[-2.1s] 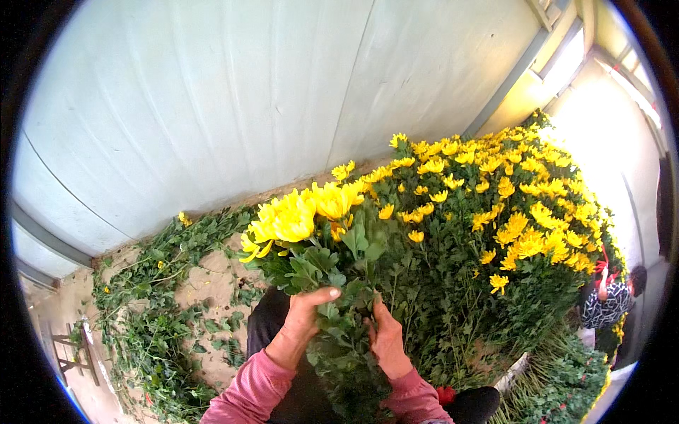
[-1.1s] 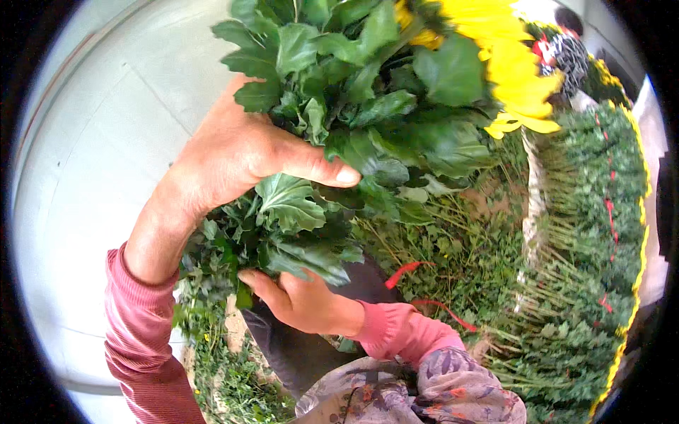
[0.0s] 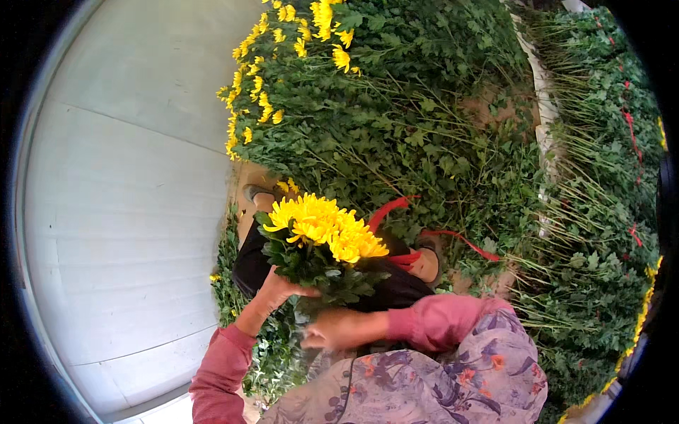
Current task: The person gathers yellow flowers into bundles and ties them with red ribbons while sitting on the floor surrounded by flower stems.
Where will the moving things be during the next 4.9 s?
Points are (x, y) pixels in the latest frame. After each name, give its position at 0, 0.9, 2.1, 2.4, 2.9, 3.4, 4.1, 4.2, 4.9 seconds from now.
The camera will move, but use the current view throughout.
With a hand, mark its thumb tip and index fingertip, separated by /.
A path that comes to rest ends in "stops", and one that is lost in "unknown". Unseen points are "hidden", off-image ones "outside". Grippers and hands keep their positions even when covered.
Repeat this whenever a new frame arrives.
bundle of yellow chrysanthemums: (318, 265) (316, 267) (258, 261) (263, 260) (245, 265) (205, 266) (324, 250) (325, 250) (312, 262)
red ribbon strip: (465, 241) (465, 241) (459, 245) (471, 254) (453, 243) (277, 183) (256, 274) (255, 273) (258, 264)
left hand: (316, 296)/(315, 259) (295, 305)/(270, 271) (279, 304)/(267, 281) (280, 302)/(269, 281) (269, 308)/(259, 281) (248, 333)/(247, 310) (335, 273)/(317, 257) (336, 274)/(320, 256) (330, 268)/(324, 263)
right hand: (310, 353)/(307, 342) (300, 289)/(283, 262) (471, 247)/(476, 245) (471, 260)/(477, 253) (463, 256)/(464, 257) (318, 213)/(317, 213) (314, 305)/(320, 300) (304, 294)/(309, 286) (281, 261)/(286, 253)

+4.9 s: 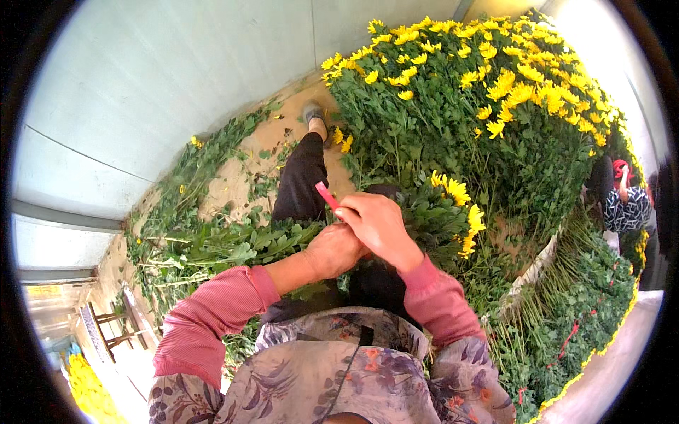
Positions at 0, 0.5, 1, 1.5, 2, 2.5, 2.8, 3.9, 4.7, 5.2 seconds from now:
red ribbon strip: (330, 198) (369, 216) (372, 234) (371, 229) (384, 248) (386, 236) (386, 242) (379, 238) (363, 232) (370, 237)
left hand: (369, 252)/(361, 243) (360, 267)/(350, 257) (355, 232)/(346, 234) (354, 214)/(353, 235) (355, 232)/(360, 225) (358, 232)/(356, 227) (357, 235)/(349, 230) (353, 205)/(349, 220) (340, 236)/(350, 223) (354, 232)/(357, 230)
right hand: (340, 212)/(347, 208) (361, 225)/(363, 219) (364, 234)/(366, 229) (359, 253)/(367, 239) (371, 241)/(375, 235) (378, 222)/(378, 217) (372, 236)/(376, 233) (398, 283)/(409, 266) (369, 253)/(373, 248) (371, 259)/(371, 254)

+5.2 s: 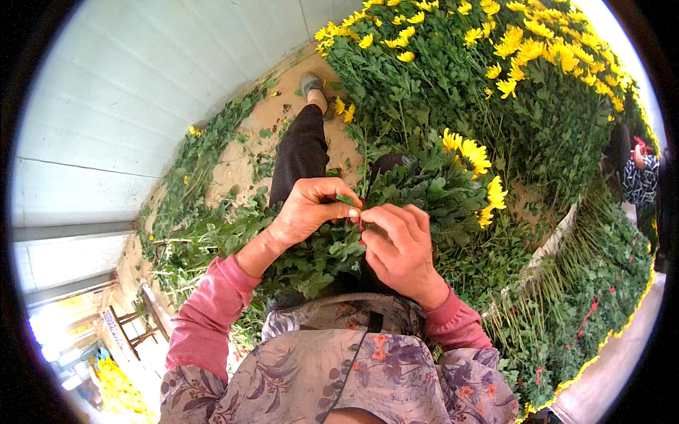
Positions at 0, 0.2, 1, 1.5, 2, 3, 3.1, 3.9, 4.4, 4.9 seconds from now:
left hand: (354, 210)/(356, 207) (355, 203)/(351, 191) (350, 213)/(356, 216) (360, 223)/(360, 216) (353, 237)/(356, 231) (354, 227)/(356, 217) (349, 231)/(351, 218) (347, 232)/(354, 223) (352, 239)/(356, 230) (351, 235)/(348, 227)
right hand: (373, 239)/(372, 235) (372, 236)/(373, 229) (372, 239)/(375, 236) (373, 233)/(377, 229) (375, 232)/(377, 223) (367, 230)/(368, 219) (368, 230)/(368, 220) (369, 239)/(366, 224) (376, 235)/(372, 224) (376, 233)/(372, 213)

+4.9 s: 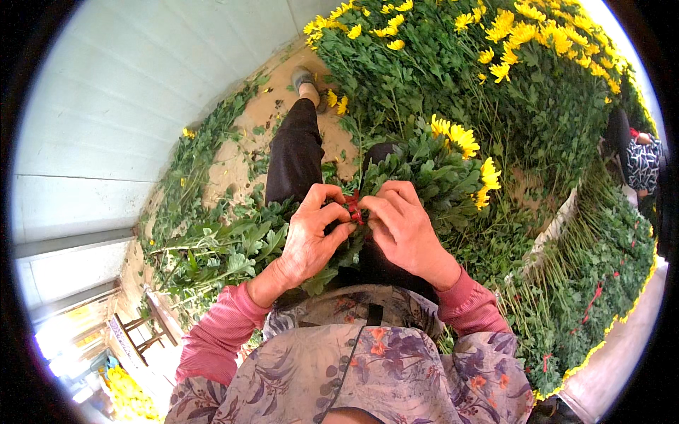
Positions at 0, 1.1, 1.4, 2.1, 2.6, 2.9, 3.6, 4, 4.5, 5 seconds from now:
left hand: (348, 227)/(344, 219) (348, 208)/(345, 203) (352, 211)/(356, 217) (351, 231)/(356, 210) (357, 233)/(356, 224) (355, 227)/(355, 219) (343, 232)/(353, 221) (347, 227)/(354, 219) (353, 226)/(358, 218) (350, 221)/(349, 215)
right hand: (373, 224)/(368, 203) (371, 238)/(373, 230) (377, 239)/(382, 236) (365, 223)/(368, 218) (370, 228)/(369, 209) (371, 231)/(371, 220) (368, 220)/(371, 211) (372, 231)/(366, 218) (373, 232)/(378, 222) (382, 235)/(379, 224)

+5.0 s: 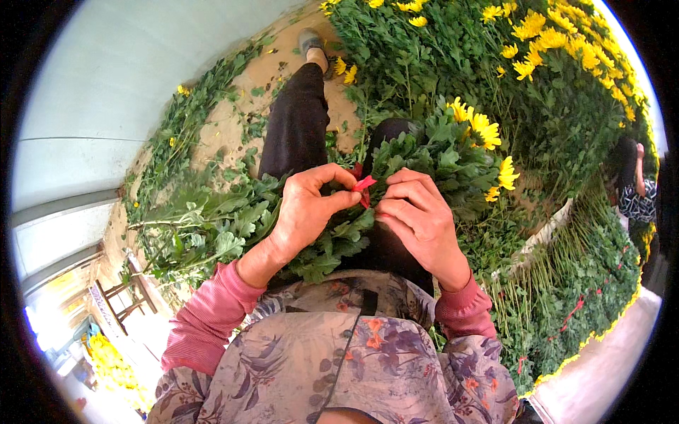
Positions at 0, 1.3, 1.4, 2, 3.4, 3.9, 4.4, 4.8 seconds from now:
bundle of yellow chrysanthemums: (363, 199) (364, 197) (362, 196) (371, 193) (369, 193) (370, 193) (374, 194) (350, 192)
red ribbon strip: (363, 188) (364, 190) (363, 190) (373, 194) (364, 189) (363, 186) (368, 192) (394, 200)
left hand: (352, 198)/(352, 192) (358, 203)/(361, 193) (358, 205)/(361, 195) (361, 200)/(361, 195) (355, 207)/(363, 198) (360, 211)/(360, 203) (354, 192)/(349, 190) (351, 266)/(361, 207)
right hand: (386, 218)/(386, 206) (376, 200)/(378, 188) (378, 200)/(380, 189) (376, 205)/(379, 189) (379, 215)/(383, 203) (382, 213)/(384, 204) (404, 225)/(405, 217) (393, 261)/(396, 250)

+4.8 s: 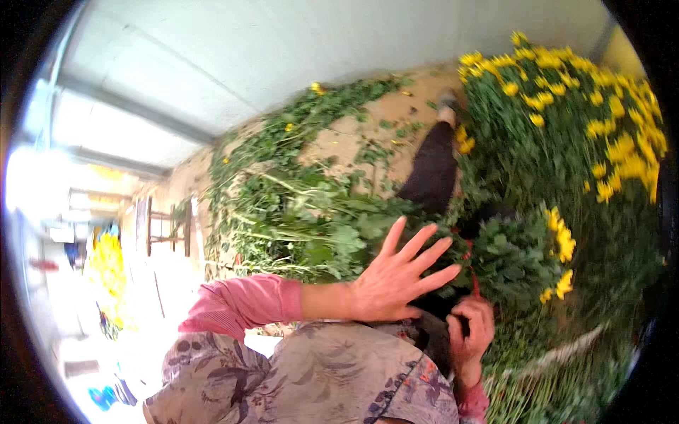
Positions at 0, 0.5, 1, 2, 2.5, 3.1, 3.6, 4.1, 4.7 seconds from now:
bundle of yellow chrysanthemums: (440, 246) (442, 239) (534, 259) (554, 389) outside hidden hidden hidden hidden
red ribbon strip: (471, 265) (515, 277) (568, 333) (541, 422) outside hidden hidden hidden hidden
short green stem piece: hidden (213, 235) (283, 167) (383, 85) (424, 59) (414, 160) hidden hidden hidden
left hand: (416, 304)/(450, 259) (381, 264)/(415, 207) (353, 208)/(350, 185) (391, 31)/(389, 25) (429, 80)/(424, 79) (465, 199)/(473, 191) (434, 278)/(444, 265) (484, 253)/(489, 237) (520, 209)/(519, 195)
right hand: (449, 314)/(455, 306) (513, 261)/(498, 236) (572, 313)/(567, 290) (550, 413)/(555, 401) outside (545, 389)/(546, 384) (473, 237)/(489, 222) (499, 200)/(508, 194) (543, 190)/(551, 196)

